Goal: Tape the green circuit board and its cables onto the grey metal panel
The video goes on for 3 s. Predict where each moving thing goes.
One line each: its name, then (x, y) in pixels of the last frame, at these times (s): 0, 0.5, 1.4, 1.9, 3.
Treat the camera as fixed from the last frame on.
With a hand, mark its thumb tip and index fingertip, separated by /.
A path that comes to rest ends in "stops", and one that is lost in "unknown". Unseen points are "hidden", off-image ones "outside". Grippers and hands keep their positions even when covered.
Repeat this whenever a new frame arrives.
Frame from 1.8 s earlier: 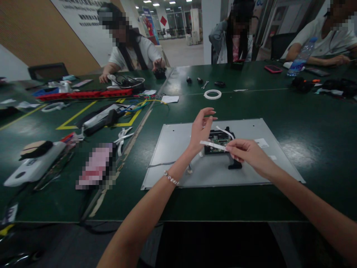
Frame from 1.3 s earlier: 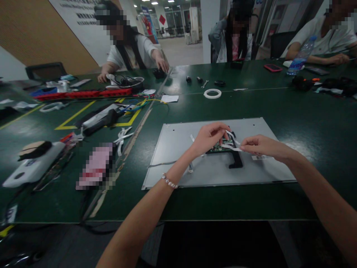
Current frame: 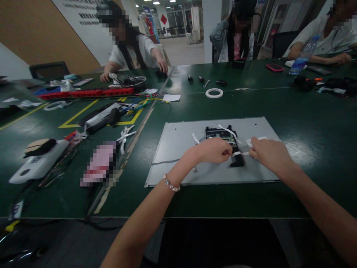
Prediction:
grey metal panel: (220, 150) (220, 150) (220, 150) (220, 150) (257, 152)
green circuit board with black bracket and cables: (221, 137) (221, 137) (221, 137) (221, 137) (252, 141)
white tape strip: (239, 153) (236, 153) (236, 153) (236, 153) (265, 155)
white tape strip: (230, 131) (230, 131) (230, 131) (230, 131) (262, 134)
white tape strip: (196, 140) (196, 140) (196, 140) (196, 140) (228, 138)
left hand: (228, 155)/(229, 160) (204, 147)/(197, 143) (204, 154)/(198, 140) (204, 138)/(195, 140) (192, 125)/(189, 129)
right hand: (252, 148)/(256, 148) (251, 145)/(257, 151) (246, 143)/(237, 140) (247, 141)/(241, 133) (292, 153)/(288, 138)

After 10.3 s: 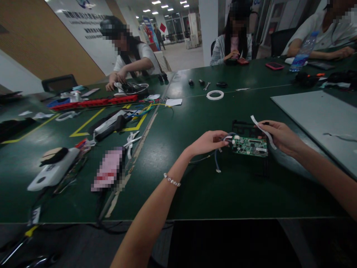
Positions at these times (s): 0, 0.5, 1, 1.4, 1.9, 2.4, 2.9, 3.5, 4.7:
white tape strip: (264, 132) (263, 131) (262, 139) (260, 125) (232, 124) (221, 138) (225, 130) (222, 131) (211, 143)
white tape strip: (228, 138) (222, 138) (216, 133) (223, 133) (221, 128) (203, 146) (209, 149) (208, 150) (210, 152)
left hand: (227, 145)/(234, 139) (222, 131)/(227, 136) (216, 124)/(222, 130) (222, 126)/(229, 131) (220, 123)/(227, 125) unknown
right hand: (259, 127)/(256, 126) (259, 126)/(256, 126) (256, 131)/(254, 130) (258, 122)/(255, 117) (224, 132)/(228, 122) (212, 150)/(217, 134) (221, 139)/(222, 131) (224, 137)/(224, 120) (216, 148)/(220, 153)

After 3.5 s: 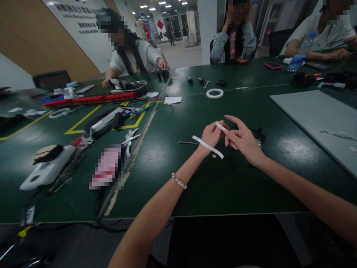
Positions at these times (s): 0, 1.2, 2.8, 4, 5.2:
grey metal panel: (329, 126) (329, 126) (329, 126) (327, 125) (298, 128)
white tape strip: hidden hidden hidden (204, 120) (220, 130)
white tape strip: (223, 128) (211, 140) (210, 140) (204, 134) (211, 138)
white tape strip: (208, 147) (211, 149) (203, 144) (198, 138) (205, 142)
left hand: (224, 122)/(227, 130) (225, 124)/(226, 134) (223, 127)/(225, 129) (215, 122)/(222, 128) (224, 138)/(223, 139)
right hand: (225, 133)/(224, 117) (217, 144)/(221, 149) (302, 124)/(300, 124) (297, 122)/(305, 121) (264, 131)/(262, 122)

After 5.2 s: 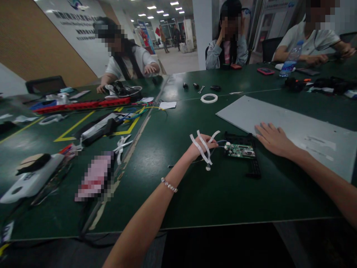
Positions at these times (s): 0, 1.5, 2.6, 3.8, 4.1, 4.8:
grey metal panel: (290, 134) (267, 143) hidden hidden (224, 150) (214, 154)
green circuit board with black bracket and cables: (241, 150) (219, 134) (226, 141) (213, 148) (211, 149) (206, 153)
white tape strip: (214, 136) (194, 118) (203, 128) hidden hidden (174, 118)
white tape strip: (205, 145) (184, 134) (196, 141) hidden hidden (177, 133)
white tape strip: (199, 149) (175, 138) (194, 147) hidden hidden (174, 139)
left hand: (218, 145)/(217, 146) (204, 125)/(195, 130) (207, 134)/(208, 138) unknown
right hand: (258, 137)/(256, 127) (242, 157)/(236, 140) unknown

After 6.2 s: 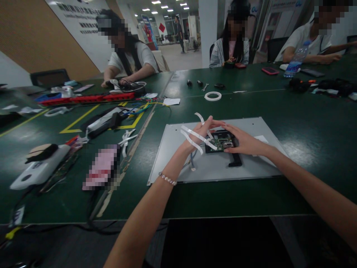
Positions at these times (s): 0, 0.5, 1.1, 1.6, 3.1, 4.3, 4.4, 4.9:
white tape strip: (200, 118) (199, 120) (213, 129) (225, 127) (226, 126) (229, 132) stops
white tape strip: (199, 137) (201, 138) (208, 144) (203, 138) (205, 140) (209, 139) stops
white tape strip: (192, 142) (195, 145) (202, 149) (199, 145) (202, 147) (207, 146) stops
left hand: (213, 115)/(223, 127) (213, 114)/(227, 121) (221, 119)/(230, 116) (219, 121)/(216, 133) (213, 125)/(216, 119) (221, 127)/(226, 132) stops
right hand: (227, 152)/(222, 126) (227, 135)/(221, 128) (224, 138)/(221, 135) (232, 129)/(231, 129) (236, 132)/(236, 128) (235, 136)/(235, 133) (235, 134)/(235, 132) (236, 137)/(235, 136)

